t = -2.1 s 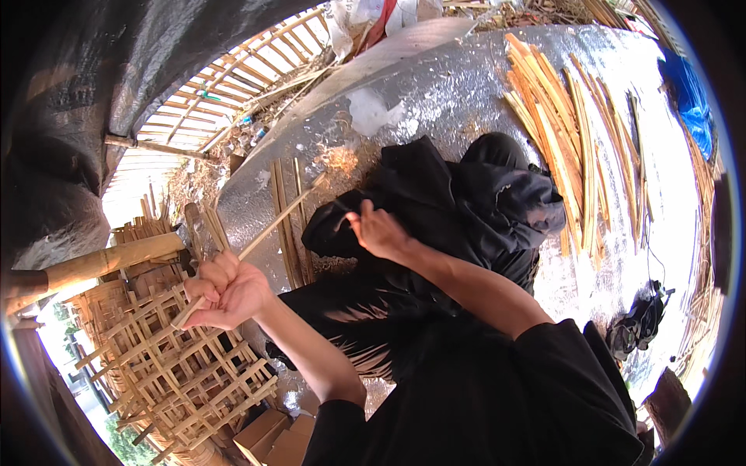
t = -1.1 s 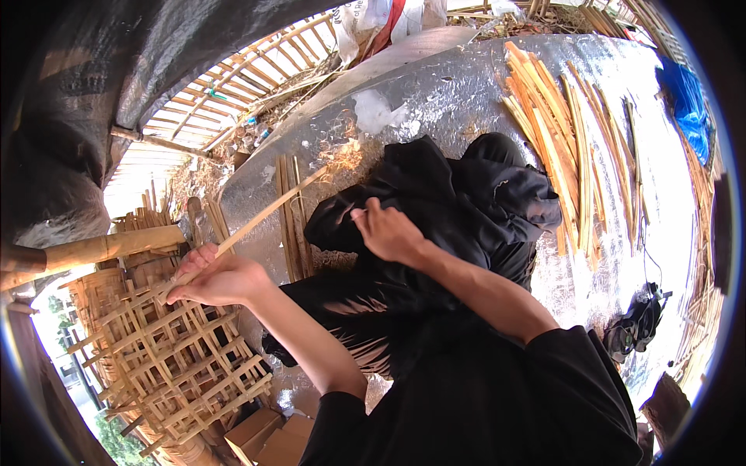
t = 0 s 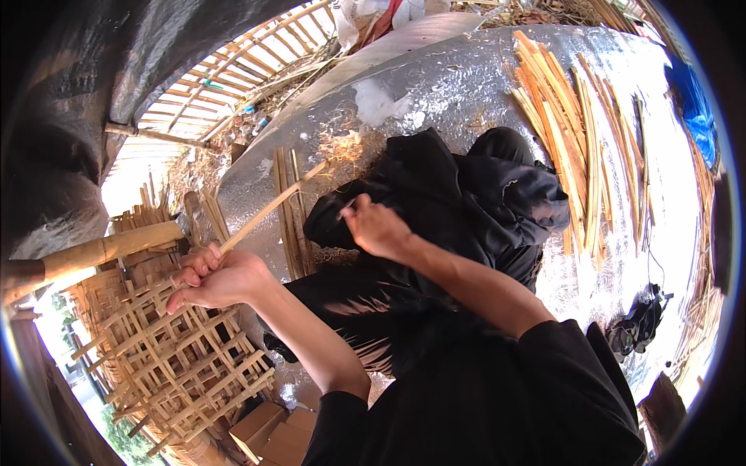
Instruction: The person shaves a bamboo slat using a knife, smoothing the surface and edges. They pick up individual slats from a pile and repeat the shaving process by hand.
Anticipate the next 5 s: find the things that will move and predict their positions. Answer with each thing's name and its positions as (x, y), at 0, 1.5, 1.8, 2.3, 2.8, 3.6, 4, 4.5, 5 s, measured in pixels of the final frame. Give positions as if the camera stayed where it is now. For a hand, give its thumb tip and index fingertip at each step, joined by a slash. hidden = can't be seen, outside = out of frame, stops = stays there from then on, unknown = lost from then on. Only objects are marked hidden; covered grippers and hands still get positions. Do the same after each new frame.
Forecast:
long dark-bladed knife: (344, 207) (353, 170) (351, 204) (342, 183) (341, 198) (351, 209) stops
thin bamboo slat: (254, 223) (263, 250) (256, 266) (247, 239) hidden hidden hidden hidden hidden
thin bamboo slat: hidden hidden hidden hidden hidden hidden hidden (570, 109) (521, 100)
left hand: (163, 311)/(198, 281) (190, 354)/(212, 329) (196, 363)/(213, 336) (214, 347)/(219, 332) (264, 312)/(273, 304) (254, 328)/(268, 324) (242, 322)/(249, 321) (226, 333)/(238, 330) (323, 248)/(316, 227)
right hand: (347, 213)/(362, 210) (373, 199)/(384, 202) (361, 225)/(372, 219) (369, 209)/(383, 212) (376, 221)/(385, 201) (568, 169)/(580, 158) (533, 121)/(532, 117) (569, 86)/(566, 85) (601, 31)/(595, 30)

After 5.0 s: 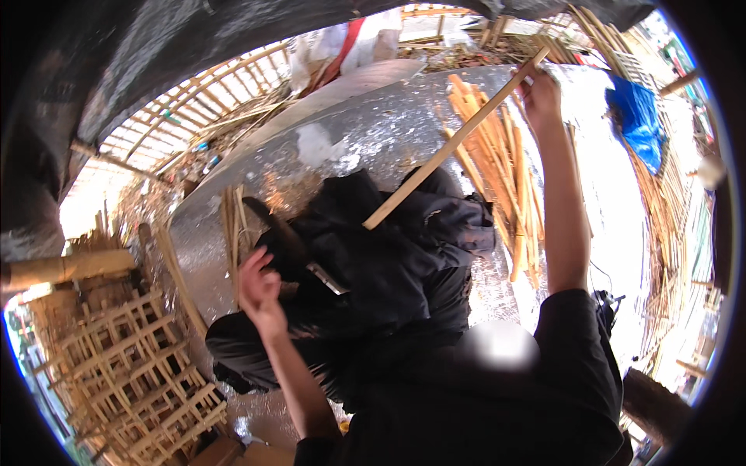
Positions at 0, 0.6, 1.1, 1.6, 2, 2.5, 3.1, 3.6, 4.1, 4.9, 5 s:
long dark-bladed knife: (291, 242) (291, 242) (296, 236) (289, 208) (235, 252) (288, 225) (293, 210) (370, 185) (389, 209) stops
thin bamboo slat: (457, 137) (247, 249) (186, 285) (199, 285) (216, 261) (202, 261) (215, 267) (259, 227) stops
flat bamboo slat: hidden hidden hidden hidden hidden hidden hidden hidden (470, 165) (460, 78) (476, 95)
left hand: (265, 273)/(259, 255) (176, 337)/(180, 319) (134, 362)/(135, 341) (143, 387)/(170, 354) (152, 345)/(182, 321) (137, 341)/(165, 335) (165, 333)/(168, 332) (246, 360)/(241, 357) (198, 354)/(194, 350) (282, 281)/(280, 277) (286, 281)/(284, 278)
right hand: (529, 66)/(524, 65) (335, 177)/(331, 186) (317, 266)/(323, 254) (291, 224)/(303, 247) (265, 269)/(288, 278) (293, 234)/(310, 254) (309, 221)/(319, 245) (372, 199)/(379, 220) (467, 179)/(471, 176) (482, 141)/(478, 141) (491, 130)/(480, 130)

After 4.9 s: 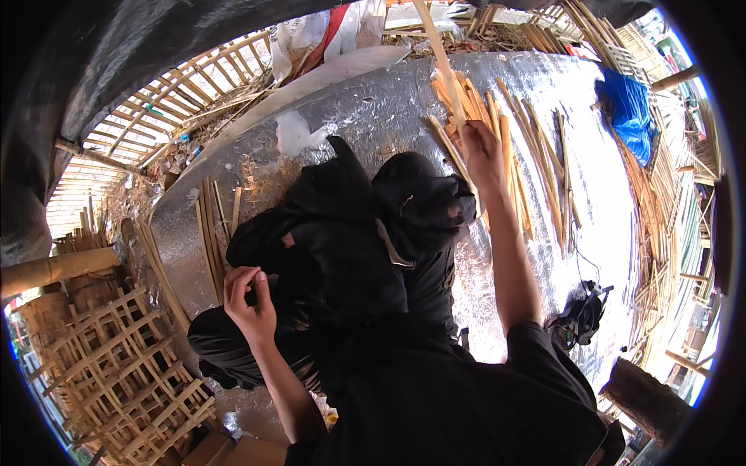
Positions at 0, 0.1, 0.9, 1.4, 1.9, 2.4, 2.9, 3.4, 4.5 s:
flat bamboo slat: (443, 64) (459, 81) (295, 242) (222, 231) (223, 216) (231, 217) stops
left hand: (257, 275)/(255, 271) (261, 276)/(259, 272) (273, 228)/(277, 229) (222, 219)/(210, 209) (221, 267)/(213, 255) (225, 269)/(213, 268) (224, 267)/(214, 271) (229, 266)/(221, 268) (308, 277)/(306, 261)
right hand: (464, 128)/(460, 128) (473, 116)/(461, 117) (332, 233)/(326, 221) (399, 204)/(395, 200) (487, 178)/(493, 166) (486, 173)/(488, 164) (488, 170)/(486, 169) (483, 178)/(485, 165) (326, 185)/(316, 179)

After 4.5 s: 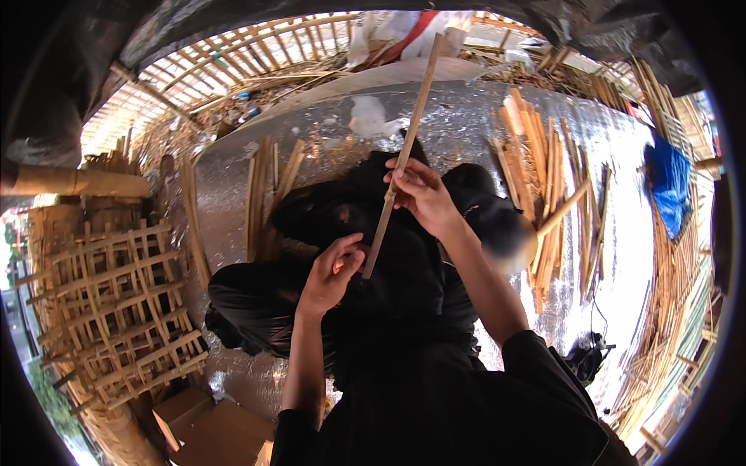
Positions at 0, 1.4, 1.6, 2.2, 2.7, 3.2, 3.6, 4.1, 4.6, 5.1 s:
long dark-bladed knife: (430, 192) (430, 192) (425, 184) (403, 197) (272, 188) (293, 179) (269, 176) (312, 179) (314, 187) (296, 193)
flat bamboo slat: (403, 157) (210, 229) (227, 206) (259, 191) (279, 186) (278, 183) (275, 176) (270, 170) (282, 179) (277, 183)
left hand: (362, 253)/(361, 238) (129, 279)/(145, 262) (124, 269)/(150, 251) (156, 233)/(192, 229) (166, 235)/(211, 241) (162, 226)/(202, 236) (150, 219)/(188, 229) (145, 196)/(178, 209) (149, 220)/(203, 223) (158, 220)/(210, 232)
right hand: (403, 172)/(393, 164) (427, 211)/(441, 203) (433, 220)/(444, 211) (415, 201)/(403, 206) (307, 231)/(316, 225) (314, 219)/(322, 210) (304, 225)/(311, 213) (321, 211)/(330, 202) (324, 223)/(333, 217) (307, 233)/(316, 224)

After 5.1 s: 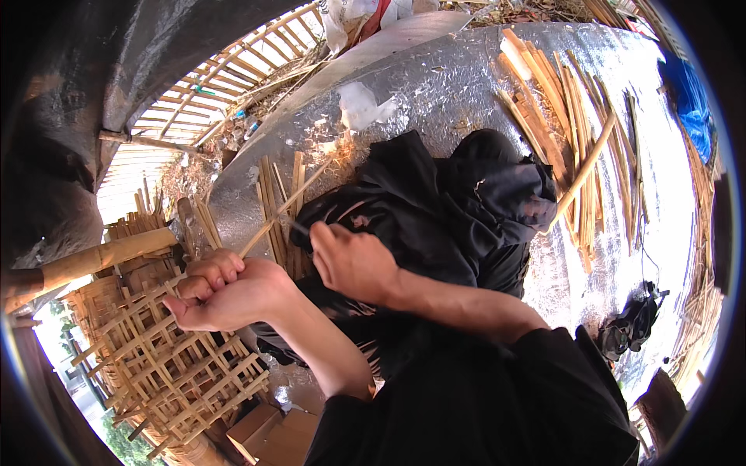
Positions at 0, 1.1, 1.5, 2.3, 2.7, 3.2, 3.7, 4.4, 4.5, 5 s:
long dark-bladed knife: (294, 224) (303, 214) (307, 206) (314, 202) (348, 162) (300, 233) (350, 158) (357, 169) (366, 178) (363, 183)
flat bamboo slat: (263, 230) (260, 232) (257, 223) (264, 222) (259, 231) (272, 241) (256, 246) hidden hidden hidden
left hand: (165, 303)/(213, 299) (171, 302)/(197, 303) (160, 287)/(187, 291) (162, 288)/(197, 292) (167, 286)/(196, 294) (195, 321)/(222, 300) (165, 353)/(196, 345) (268, 328)/(273, 326) (273, 330)/(278, 328) (278, 330)/(282, 328)
right hand: (321, 254)/(328, 244) (335, 243)/(337, 231) (334, 233)/(339, 219) (345, 224)/(348, 211) (364, 200)/(368, 188) (322, 268)/(330, 258) (365, 198)/(372, 187) (368, 212)/(380, 196) (398, 205)/(409, 181) (550, 176)/(561, 166)

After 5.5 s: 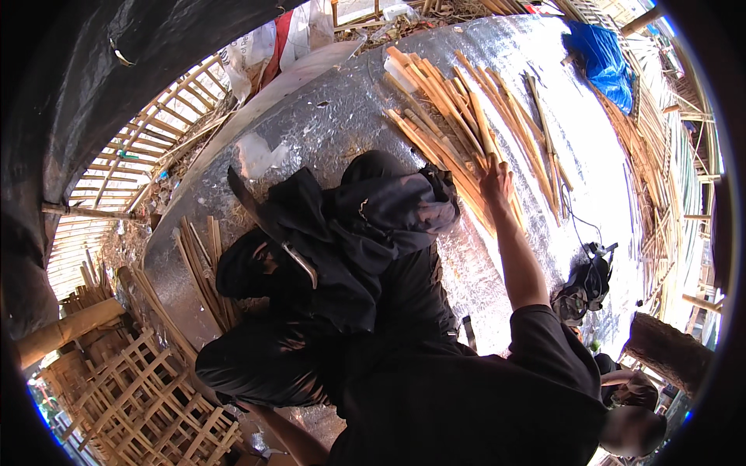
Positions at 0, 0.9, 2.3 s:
long dark-bladed knife: (274, 228) (274, 228) (283, 202)
thin bamboo slat: hidden (508, 147) (235, 275)
left hand: (227, 381)/(230, 379) (215, 383)/(216, 382) (250, 352)/(243, 352)
right hand: (483, 169)/(492, 156) (500, 173)/(509, 174) (275, 245)/(280, 231)

